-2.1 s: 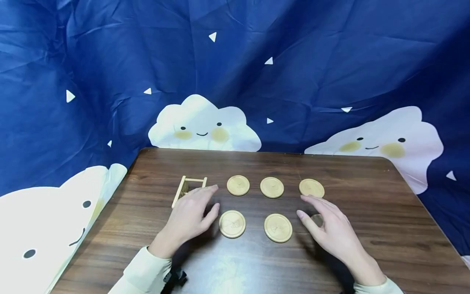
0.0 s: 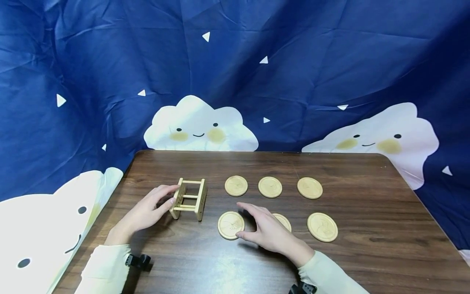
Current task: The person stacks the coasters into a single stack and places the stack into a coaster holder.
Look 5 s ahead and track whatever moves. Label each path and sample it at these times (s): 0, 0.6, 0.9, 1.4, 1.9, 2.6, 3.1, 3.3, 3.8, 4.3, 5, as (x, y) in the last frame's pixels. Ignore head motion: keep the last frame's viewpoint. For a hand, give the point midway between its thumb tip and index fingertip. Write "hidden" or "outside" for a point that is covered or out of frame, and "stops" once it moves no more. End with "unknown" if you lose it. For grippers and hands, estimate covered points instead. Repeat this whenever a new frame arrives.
round wooden coaster: (231, 225) (230, 225) (231, 225) (233, 224) (249, 221) (272, 224) (278, 225) stops
right hand: (243, 218) (237, 223) (238, 224) (239, 223) (256, 220) (278, 223) (284, 223) (283, 224) (283, 224) (280, 208) (264, 193)

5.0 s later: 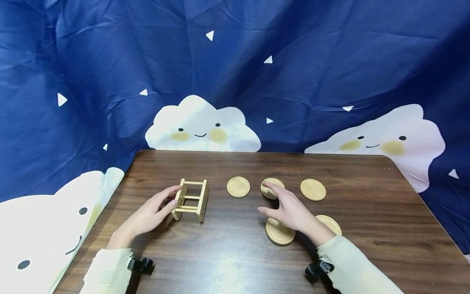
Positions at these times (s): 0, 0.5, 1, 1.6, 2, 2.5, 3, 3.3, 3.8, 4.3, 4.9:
round wooden coaster: (238, 187) (238, 187) (238, 187) (238, 187) (238, 187) (238, 187) (242, 189) (248, 194) (258, 199) (265, 208) (277, 221)
right hand: (267, 195) (257, 189) (250, 185) (246, 181) (245, 184) (245, 185) (248, 186) (254, 190) (266, 196) (272, 207) (284, 219)

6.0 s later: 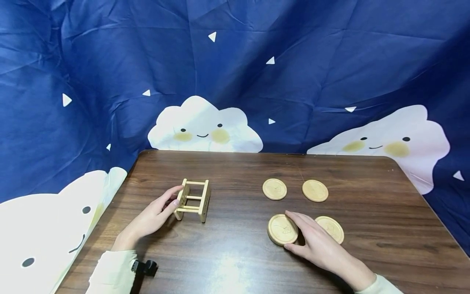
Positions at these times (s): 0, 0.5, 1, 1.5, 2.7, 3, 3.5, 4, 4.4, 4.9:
round wooden coaster: (275, 189) (275, 189) (275, 189) (275, 189) (277, 188) (283, 190) (287, 199) (286, 208) (286, 218) (284, 226)
right hand: (290, 227) (293, 201) (288, 190) (282, 187) (284, 185) (289, 186) (294, 196) (293, 206) (293, 216) (291, 224)

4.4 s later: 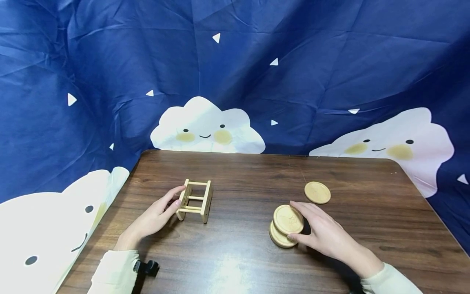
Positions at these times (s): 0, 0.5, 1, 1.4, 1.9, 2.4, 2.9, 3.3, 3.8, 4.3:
round wooden coaster: (289, 220) (287, 228) stops
right hand: (295, 218) (293, 226) (292, 229) (292, 229) (308, 225) (331, 226) (338, 232) (337, 232) (338, 229) (333, 226)

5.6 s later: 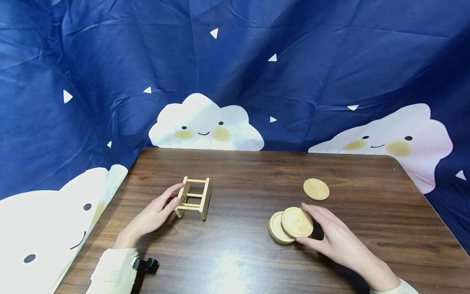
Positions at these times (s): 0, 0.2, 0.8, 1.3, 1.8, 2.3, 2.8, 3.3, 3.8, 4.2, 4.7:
round wooden coaster: (297, 222) (292, 223) (286, 225) stops
right hand: (304, 221) (299, 222) (294, 224) (293, 224) (308, 209) (321, 194) (322, 189) (322, 189) (323, 189) (324, 190) (325, 195)

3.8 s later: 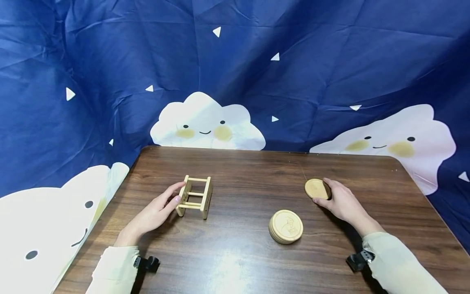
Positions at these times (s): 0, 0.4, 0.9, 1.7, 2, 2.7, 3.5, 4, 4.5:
round wooden coaster: (317, 189) (319, 192) (319, 197) (312, 204) (307, 211) (291, 222) stops
right hand: (324, 189) (325, 191) (326, 196) (319, 204) (313, 209) (297, 220) (295, 222) (294, 223) (301, 224)

